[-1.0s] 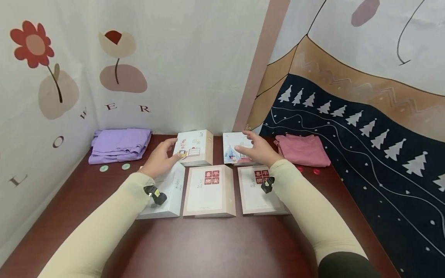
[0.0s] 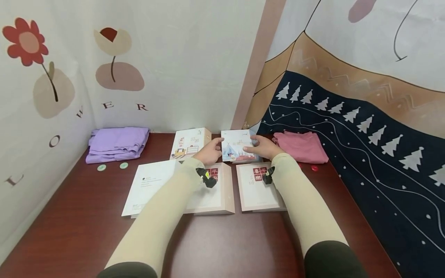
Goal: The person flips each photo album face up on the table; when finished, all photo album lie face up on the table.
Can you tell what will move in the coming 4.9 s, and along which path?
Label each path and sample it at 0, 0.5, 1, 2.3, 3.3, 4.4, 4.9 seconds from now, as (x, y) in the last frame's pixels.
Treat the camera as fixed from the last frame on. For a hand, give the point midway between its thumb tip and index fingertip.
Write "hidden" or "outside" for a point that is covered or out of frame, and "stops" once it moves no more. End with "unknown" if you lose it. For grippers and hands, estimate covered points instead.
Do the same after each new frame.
left hand: (216, 145) (218, 146) (218, 145) (223, 144) (223, 141) (190, 134) (165, 143)
right hand: (241, 143) (243, 144) (246, 144) (243, 142) (245, 132) (225, 136) (199, 142)

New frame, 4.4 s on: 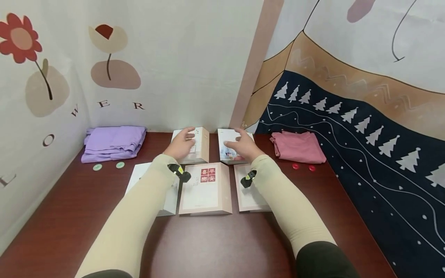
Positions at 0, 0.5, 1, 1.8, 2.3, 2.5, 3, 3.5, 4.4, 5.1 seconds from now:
photo album with yellow illustration: (191, 144) (188, 145) (189, 144) (186, 144) (186, 138) (187, 136) (193, 140) (193, 142) (187, 144) (188, 144)
left hand: (188, 134) (163, 142) (164, 143) (166, 142) (165, 132) (164, 125) (180, 134) (171, 140) (152, 142) (123, 178)
right hand: (223, 135) (197, 142) (192, 145) (193, 145) (190, 141) (189, 140) (195, 135) (203, 139) (193, 140) (168, 178)

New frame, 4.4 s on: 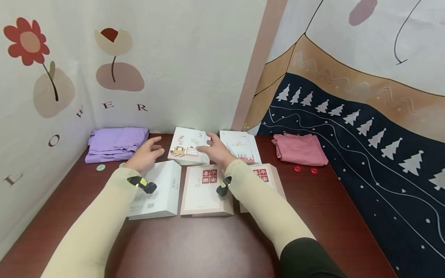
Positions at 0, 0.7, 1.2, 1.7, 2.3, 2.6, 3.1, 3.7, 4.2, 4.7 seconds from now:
white photo album with lettering: (154, 190) (154, 190) (152, 188) (150, 187) (149, 180) (154, 185) (154, 185) (151, 187) stops
left hand: (155, 143) (126, 179) (119, 190) (121, 189) (120, 171) (134, 176) (135, 182) (126, 183) (124, 181) (154, 181)
right hand: (195, 141) (170, 178) (159, 188) (158, 189) (154, 184) (155, 176) (159, 178) (164, 184) (167, 183) (202, 175)

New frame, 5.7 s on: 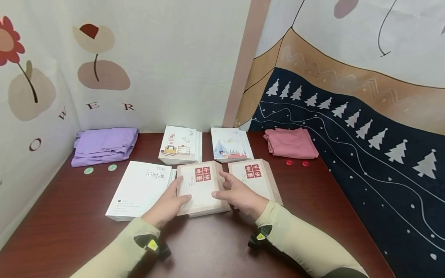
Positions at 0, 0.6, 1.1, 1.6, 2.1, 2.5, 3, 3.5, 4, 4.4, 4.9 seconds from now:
left hand: (178, 187) (178, 187) (179, 175) (191, 186) (179, 180) (185, 176) (219, 186) (227, 184) stops
right hand: (210, 182) (209, 183) (206, 180) (215, 179) (213, 177) (227, 168) (259, 171) (260, 179) (260, 180) (258, 184) (257, 186)

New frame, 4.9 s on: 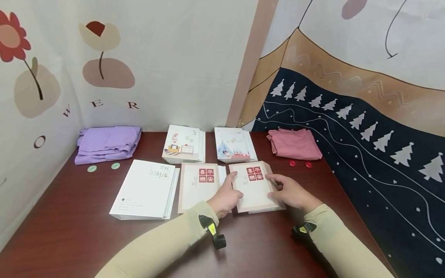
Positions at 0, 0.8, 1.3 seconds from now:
beige photo album with red characters: (254, 186) (258, 178) (263, 176)
left hand: (233, 184) (241, 170) (248, 184)
right hand: (261, 186) (253, 179) (267, 176)

